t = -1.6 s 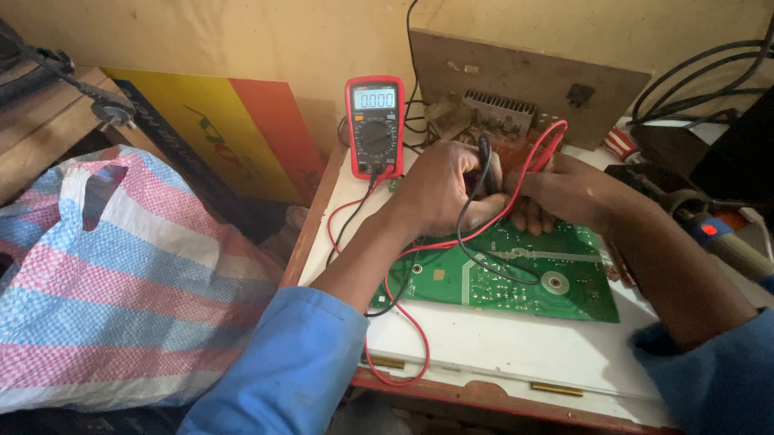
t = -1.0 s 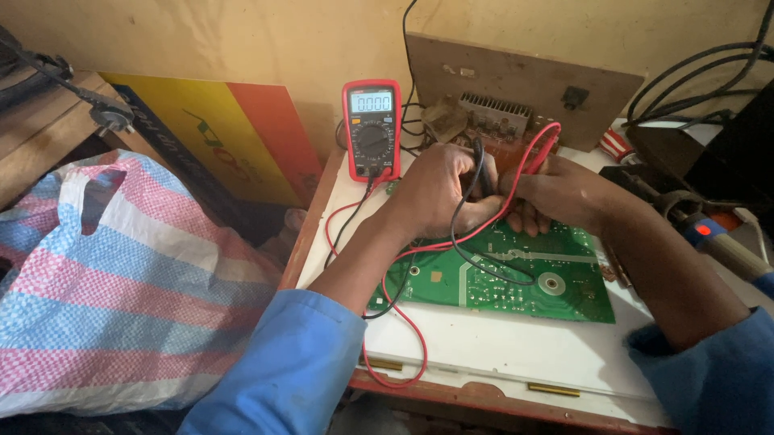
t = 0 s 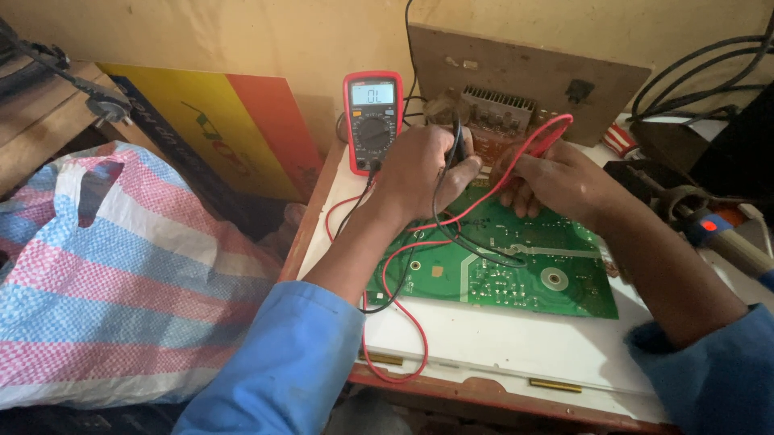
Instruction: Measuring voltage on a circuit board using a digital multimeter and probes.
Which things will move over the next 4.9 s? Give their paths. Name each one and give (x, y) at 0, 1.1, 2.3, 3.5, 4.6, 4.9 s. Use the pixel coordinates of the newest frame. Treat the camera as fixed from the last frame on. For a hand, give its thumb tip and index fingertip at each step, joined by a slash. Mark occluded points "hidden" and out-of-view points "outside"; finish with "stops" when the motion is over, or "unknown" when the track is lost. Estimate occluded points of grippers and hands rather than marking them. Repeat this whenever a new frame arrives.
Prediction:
red multimeter probe with lead: (537, 150) (529, 159) (529, 158) (515, 175) (494, 224) (493, 224)
left hand: (478, 157)/(465, 173) (475, 147)/(471, 161) (473, 147)/(452, 154) (472, 146)/(451, 151) (470, 156)/(451, 159) (470, 157)/(457, 164)
right hand: (507, 159)/(495, 188) (493, 171)/(484, 190) (493, 172)/(483, 189) (489, 186)/(484, 218) (475, 254)/(483, 262) (476, 254)/(480, 260)

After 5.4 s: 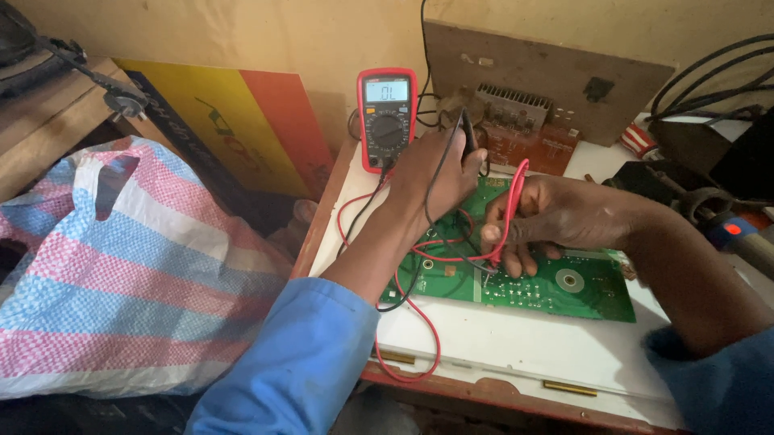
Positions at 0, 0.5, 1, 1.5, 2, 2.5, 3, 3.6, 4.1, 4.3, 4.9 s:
red multimeter probe with lead: (507, 221) (504, 222) (503, 221) (518, 217) (518, 211) (516, 208) (516, 210) (523, 211) (539, 214) (548, 211) (546, 210)
right hand: (487, 243)/(501, 259) (492, 246)/(487, 253) (490, 243)/(489, 256) (496, 241)/(522, 258) (496, 232)/(522, 249) (492, 228)/(523, 249) (493, 233)/(519, 249) (499, 232)/(528, 247) (516, 232)/(557, 244) (525, 231)/(564, 244) (525, 233)/(565, 242)

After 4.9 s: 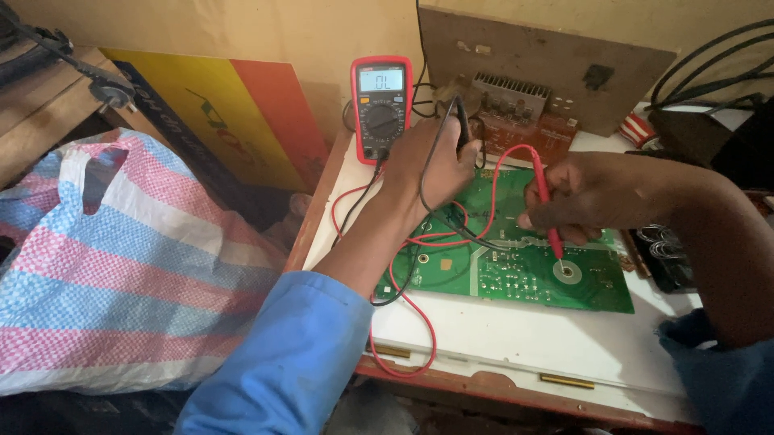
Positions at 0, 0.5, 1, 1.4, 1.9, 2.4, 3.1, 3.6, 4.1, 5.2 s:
red multimeter probe with lead: (545, 201) (546, 198) (545, 198) (546, 198) (554, 183) (550, 181) (562, 150) (562, 149) (560, 149) (553, 147)
black multimeter probe with lead: (464, 128) (464, 127) (450, 121) (453, 121) stops
left hand: (476, 143)/(456, 150) (474, 139)/(452, 150) (465, 130)/(447, 139) (469, 132)/(450, 138) (470, 134)/(449, 142) stops
right hand: (524, 224)/(564, 233) (521, 222)/(558, 232) (520, 220)/(558, 230) (521, 220)/(561, 232) (530, 195)/(567, 212) (522, 199)/(567, 212) (538, 159)/(570, 191) (538, 158)/(564, 177) (540, 157)/(536, 162) (529, 155)/(537, 165)

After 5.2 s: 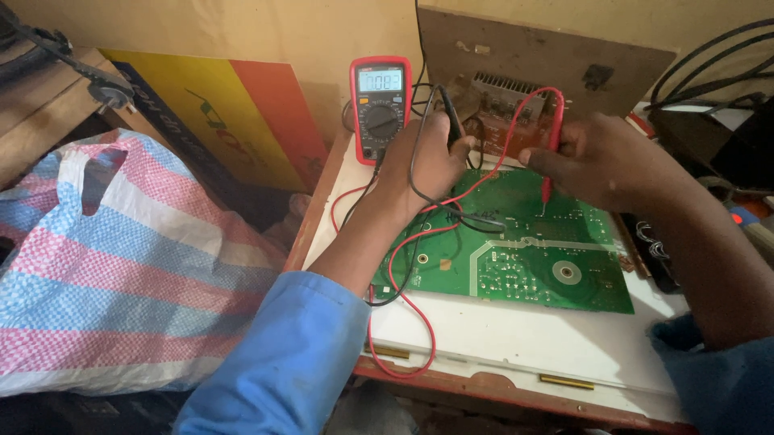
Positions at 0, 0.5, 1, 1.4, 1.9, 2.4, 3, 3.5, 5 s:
right hand: (529, 155)/(537, 165) (526, 156)/(550, 176) (526, 155)/(565, 173) (522, 156)/(512, 154) (524, 157)/(517, 158) (531, 159)/(563, 177) (534, 157)/(568, 180) (534, 158)/(569, 172) (540, 147)/(556, 172)

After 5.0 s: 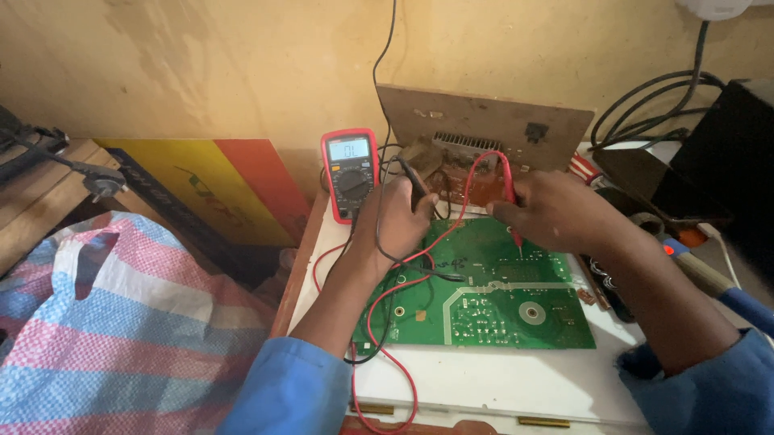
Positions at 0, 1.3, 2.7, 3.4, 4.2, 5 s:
right hand: (494, 199)/(512, 220) (493, 201)/(512, 218) (495, 200)/(514, 222) (495, 198)/(508, 219) (489, 199)/(502, 217) (499, 211)/(531, 220)

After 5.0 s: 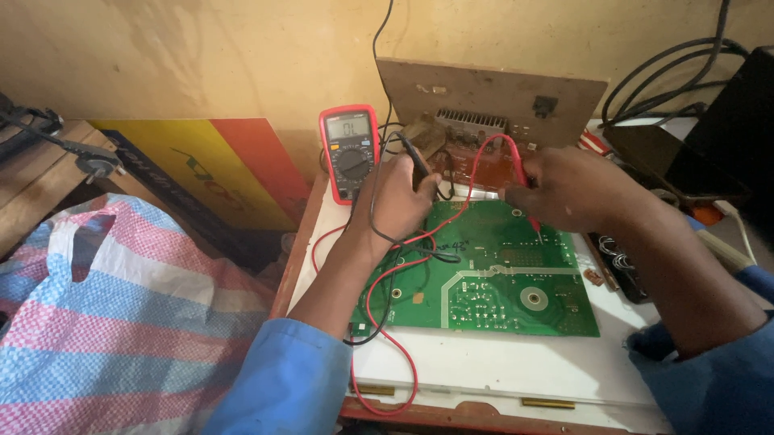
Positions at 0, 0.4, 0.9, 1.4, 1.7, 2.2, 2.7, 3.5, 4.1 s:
red multimeter probe with lead: (524, 184) (523, 183) (522, 183) (522, 184) (522, 184) (531, 163) stops
right hand: (505, 190)/(538, 199) (502, 187)/(537, 197) (503, 187)/(544, 200) (503, 189)/(539, 196) (503, 189)/(540, 199) (519, 174)/(541, 175) (517, 171)/(548, 181) (517, 166)/(540, 168) (511, 168)/(536, 176)

